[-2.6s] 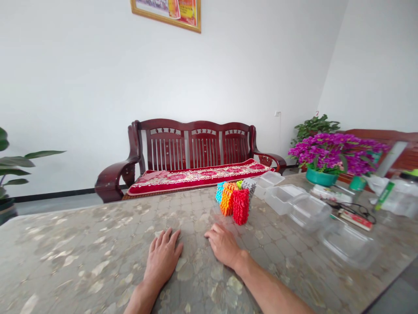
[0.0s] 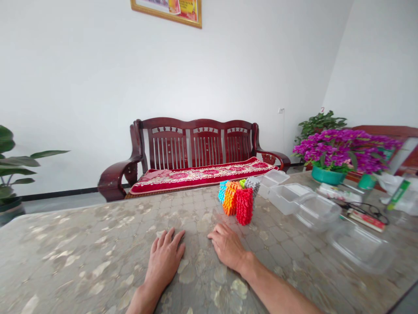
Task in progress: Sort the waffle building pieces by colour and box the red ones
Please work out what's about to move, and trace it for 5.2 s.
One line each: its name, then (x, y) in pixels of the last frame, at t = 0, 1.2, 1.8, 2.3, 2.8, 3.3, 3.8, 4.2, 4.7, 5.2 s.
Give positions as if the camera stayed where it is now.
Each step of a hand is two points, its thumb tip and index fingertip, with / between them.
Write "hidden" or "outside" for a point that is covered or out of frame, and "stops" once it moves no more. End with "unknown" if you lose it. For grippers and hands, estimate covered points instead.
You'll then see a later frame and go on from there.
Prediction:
clear plastic box with hinged lid: (287, 198) (283, 196) (286, 171) (201, 216) (195, 233) (196, 232) (196, 231) (197, 231) stops
right hand: (214, 240)/(209, 240) (280, 196)/(279, 196) (287, 173)/(288, 175) (220, 219)/(218, 223) (213, 238)/(203, 234) (214, 238)/(201, 231) (216, 239)/(202, 230) (218, 240)/(204, 230) (219, 239)/(204, 232) (246, 200)/(252, 186)

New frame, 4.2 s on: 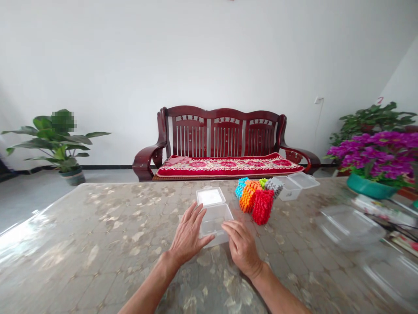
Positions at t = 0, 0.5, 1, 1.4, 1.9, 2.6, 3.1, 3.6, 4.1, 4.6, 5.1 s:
red waffle piece: hidden hidden hidden hidden hidden hidden (252, 217) (244, 235) stops
red waffle piece: hidden hidden hidden hidden hidden hidden hidden hidden (266, 196) (246, 228) (243, 233)
right hand: (234, 235)/(221, 224) (235, 235)/(222, 226) (266, 202)/(274, 189) (268, 198)/(266, 186) (268, 201)/(264, 186) (268, 199)/(263, 192) (257, 222)/(249, 212) (263, 214)/(257, 210) (268, 200)/(266, 194) (250, 234)/(245, 223) (264, 201)/(271, 190)

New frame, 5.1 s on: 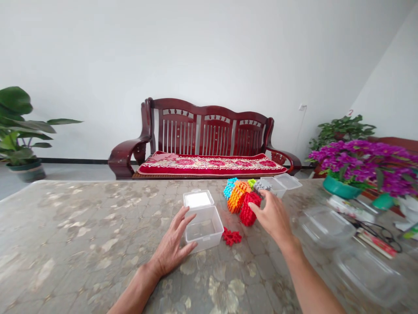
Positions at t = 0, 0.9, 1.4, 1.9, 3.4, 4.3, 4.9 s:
bunch of red waffle pieces: (253, 199) (258, 202) (203, 217) (195, 230) stops
bunch of red waffle pieces: hidden hidden (251, 206) (251, 206) (250, 204) (205, 222) (208, 229)
left hand: (194, 240)/(196, 216) (195, 241)/(193, 211) (196, 244)/(188, 209) (197, 244)/(189, 209) (196, 242)/(191, 210) stops
right hand: (253, 203)/(260, 192) (253, 204)/(259, 192) (204, 230)/(198, 212) (197, 241)/(190, 219) (247, 206)/(253, 199) (211, 230)/(202, 222) (216, 228)/(202, 225)

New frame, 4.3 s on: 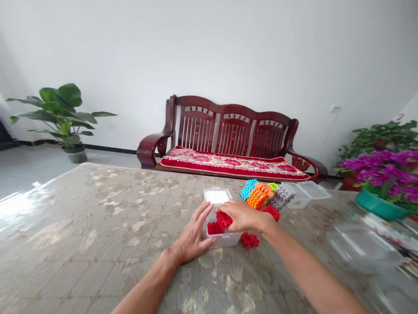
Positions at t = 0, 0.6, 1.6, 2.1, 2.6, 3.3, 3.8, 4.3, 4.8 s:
bunch of red waffle pieces: (272, 213) (272, 213) (269, 212) (268, 212) (261, 212) (215, 220) (221, 220) (217, 224) (216, 223)
right hand: (229, 229)/(220, 219) (235, 227)/(220, 222) (265, 213)/(272, 203) (267, 216)/(270, 207) (256, 218)/(257, 200) (217, 231)/(209, 214) (229, 225)/(219, 205) (230, 222)/(219, 229) (228, 223)/(216, 229)

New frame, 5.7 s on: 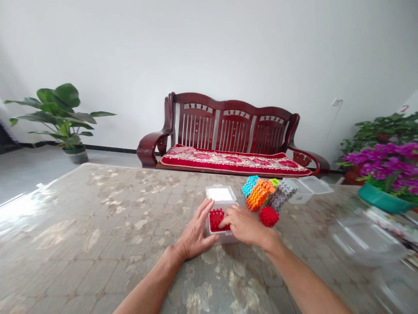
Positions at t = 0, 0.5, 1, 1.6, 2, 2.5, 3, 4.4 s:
right hand: (231, 224)/(220, 231) (225, 219)/(215, 219) (225, 216)/(215, 216) (228, 217)/(218, 217) (230, 217)/(217, 214) (221, 219)/(217, 219) (219, 227)/(215, 221) unknown

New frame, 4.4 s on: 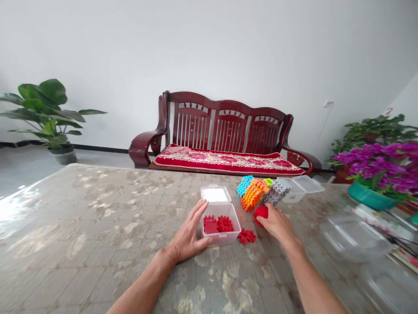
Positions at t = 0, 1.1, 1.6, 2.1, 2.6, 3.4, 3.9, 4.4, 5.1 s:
bunch of red waffle pieces: hidden (261, 218) (261, 218) (261, 218) (261, 218) (261, 218) (259, 215) (260, 219) (226, 210)

